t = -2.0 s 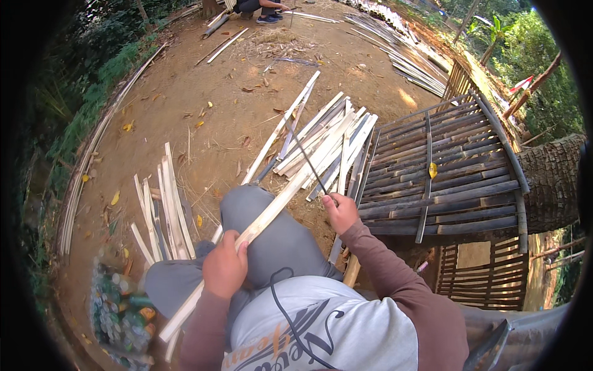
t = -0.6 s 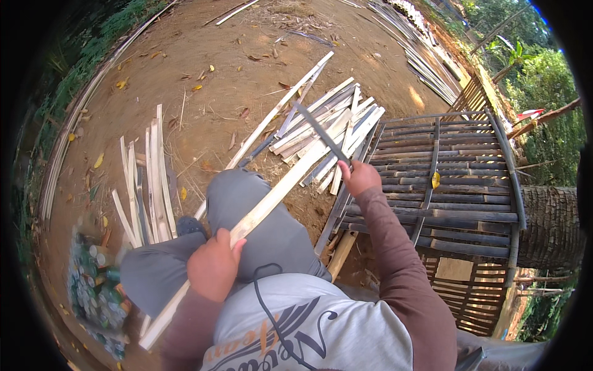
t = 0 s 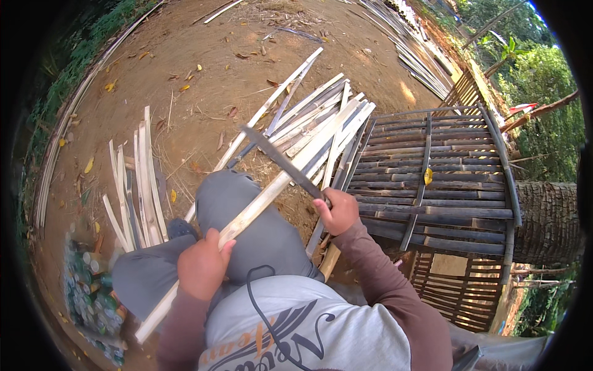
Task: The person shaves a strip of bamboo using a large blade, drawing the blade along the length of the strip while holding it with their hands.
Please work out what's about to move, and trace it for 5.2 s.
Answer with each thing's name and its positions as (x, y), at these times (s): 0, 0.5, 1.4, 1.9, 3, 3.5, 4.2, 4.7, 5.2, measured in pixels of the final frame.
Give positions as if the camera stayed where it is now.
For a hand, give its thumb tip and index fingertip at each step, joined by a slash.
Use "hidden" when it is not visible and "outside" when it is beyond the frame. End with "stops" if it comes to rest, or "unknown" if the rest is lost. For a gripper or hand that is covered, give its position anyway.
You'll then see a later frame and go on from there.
pale bamboo strip: (261, 201) (258, 203) (251, 211) outside (216, 95) (269, 172) (267, 212) stops
dark machete: (291, 169) (364, 139) (347, 122) outside (197, 17) (231, 139) (280, 182) (293, 169) (313, 149)
left hand: (232, 244)/(215, 246) (228, 243)/(212, 247) (207, 255)/(201, 254) (118, 73)/(123, 80) (204, 229)/(201, 204) (187, 238)/(175, 207) (238, 242)/(237, 255) (242, 240)/(237, 255) (248, 243)/(240, 253)
right hand: (317, 193)/(328, 197) (365, 149)/(357, 164) (316, 152)/(321, 163) (294, 26)/(302, 49) (270, 98)/(284, 86) (303, 160)/(300, 149) (305, 219)/(317, 218) (308, 198)/(319, 202) (323, 182)/(327, 193)

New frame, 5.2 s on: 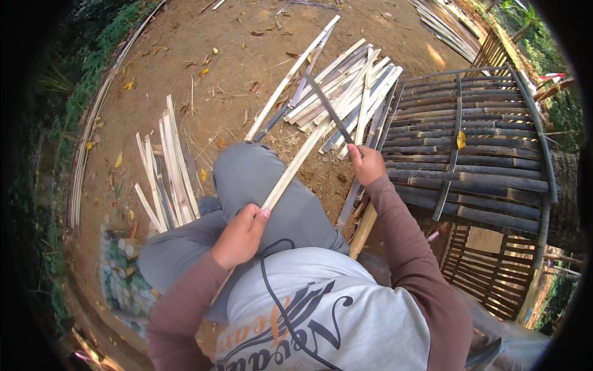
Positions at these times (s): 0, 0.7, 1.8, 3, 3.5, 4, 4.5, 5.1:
pale bamboo strip: (284, 180) (284, 187) (285, 154) (282, 159) (282, 156) (287, 163) (295, 157) (289, 174)
dark machete: (333, 114) (311, 141) (372, 102) (328, 118) (332, 106) (377, 95) (359, 90) (385, 123)
left hand: (266, 212)/(260, 224) (269, 216)/(258, 223) (228, 224)/(215, 221) (231, 223)/(216, 230) (229, 223)/(212, 231) (234, 216)/(215, 221) (231, 207)/(217, 212) (237, 217)/(222, 222)
right hand: (345, 147)/(352, 159) (341, 157)/(354, 164) (379, 123)/(376, 146) (347, 141)/(355, 153) (351, 134)/(351, 148) (378, 120)/(370, 137) (371, 129)/(372, 148) (390, 146)/(393, 158)

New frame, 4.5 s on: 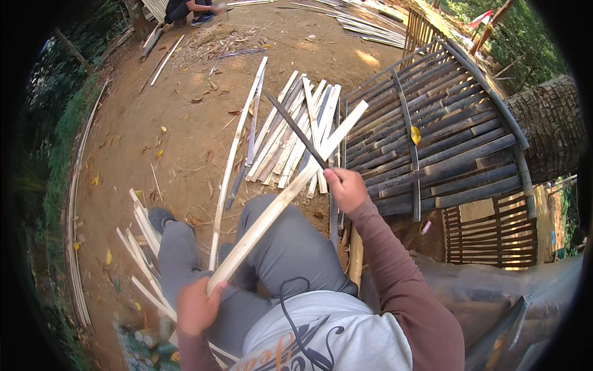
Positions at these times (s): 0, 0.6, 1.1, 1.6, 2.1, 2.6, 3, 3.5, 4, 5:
pale bamboo strip: (264, 222) (265, 238) (261, 234) (252, 242) (253, 245) (258, 243) (261, 240) (258, 238) stops
dark machete: (301, 136) (339, 151) (290, 205) (323, 144) (283, 205) (327, 154) (332, 153) (350, 142) (291, 197) (328, 151)
left hand: (224, 285)/(214, 292) (233, 290)/(221, 298) (236, 283)/(224, 295) (231, 284)/(218, 295) (232, 286)/(219, 297) (228, 285)/(214, 296) (223, 288)/(211, 297) (212, 299)/(197, 307) (209, 305)/(195, 314) (224, 297)/(214, 304)
right hand: (324, 170)/(332, 185) (351, 171)/(359, 180) (319, 225)/(335, 226) (338, 165)/(345, 175) (313, 212)/(326, 211) (342, 176)/(352, 186) (341, 177)/(349, 188) (358, 158)/(365, 170) (323, 206)/(337, 209) (342, 171)/(351, 181)

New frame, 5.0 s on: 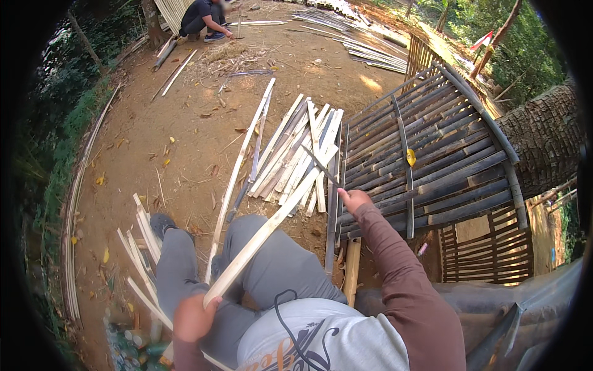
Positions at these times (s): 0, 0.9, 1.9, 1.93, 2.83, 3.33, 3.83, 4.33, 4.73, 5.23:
pale bamboo strip: (253, 245) (262, 245) (251, 236) (249, 235) (255, 228) (258, 234) (241, 251) (239, 250) (240, 249) (245, 256)
dark machete: (324, 171) (271, 225) (315, 155) (298, 161) (255, 222) (263, 216) (261, 222) (328, 168) (294, 204) (298, 189)
left hand: (218, 300)/(208, 307) (244, 273)/(238, 284) (236, 270)/(227, 279) (235, 269)/(227, 278) (234, 264)/(226, 272) (232, 274)/(223, 282) (216, 298)/(208, 305) (199, 308)/(189, 314) (199, 309)/(187, 317) (206, 314)/(194, 320)
right hand: (337, 189)/(346, 200) (300, 239)/(317, 236) (331, 182)/(345, 192) (322, 193)/(336, 201) (290, 239)/(307, 235) (297, 228)/(314, 227) (298, 233)/(311, 233) (339, 193)/(344, 207) (315, 217)/(328, 217) (307, 213)/(322, 217)

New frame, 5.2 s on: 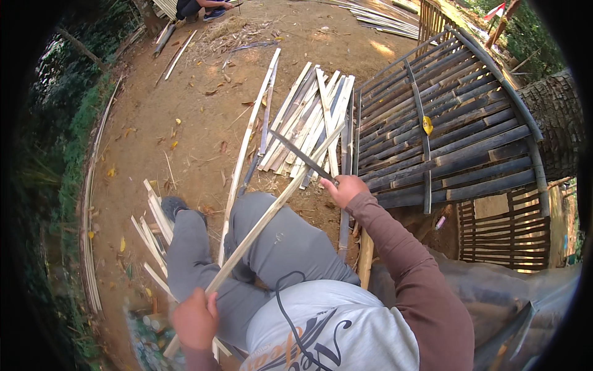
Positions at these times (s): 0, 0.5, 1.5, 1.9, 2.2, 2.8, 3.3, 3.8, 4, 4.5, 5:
dark machete: (308, 160) (299, 172) (339, 135) (322, 148) (308, 146) (287, 182) (314, 154) (309, 151) (282, 189) (317, 145) (340, 118)
left hand: (213, 296)/(201, 304) (208, 302)/(197, 309) (205, 303)/(195, 311) (204, 304)/(192, 312) (206, 303)/(195, 311) stops
right hand: (317, 186)/(334, 189) (326, 183)/(341, 188) (350, 165)/(355, 180) (342, 169)/(353, 181) (332, 174)/(343, 183) (309, 205)/(325, 207) (326, 176)/(338, 187) (318, 181)/(333, 191) (312, 198)/(330, 201) (325, 171)/(339, 183) (352, 137)/(363, 150)

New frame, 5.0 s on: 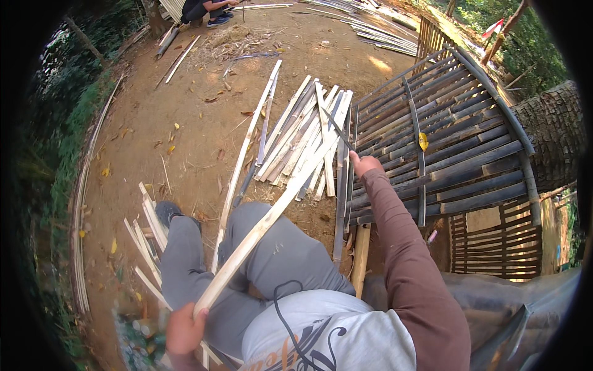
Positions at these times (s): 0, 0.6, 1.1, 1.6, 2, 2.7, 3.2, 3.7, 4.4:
pale bamboo strip: (252, 239) (230, 266) (226, 269) (237, 260) (227, 252) hidden (143, 169) (168, 199) (175, 209)
dark machete: (340, 133) (339, 140) (324, 128) (302, 144) (253, 211) (258, 7) (327, 80) (277, 104) (233, 135)
left hand: (206, 312)/(196, 317) (211, 302)/(197, 300) (215, 298)/(199, 284) (259, 296)/(262, 296) (240, 248)/(245, 243) unknown
right hand: (351, 151)/(361, 165) (353, 160)/(352, 182) (347, 154)/(346, 177) (315, 199)/(319, 183) (299, 205)/(297, 196) (276, 104)/(308, 107) (342, 129)/(327, 138) (313, 142)/(303, 161) (274, 167)/(273, 186)

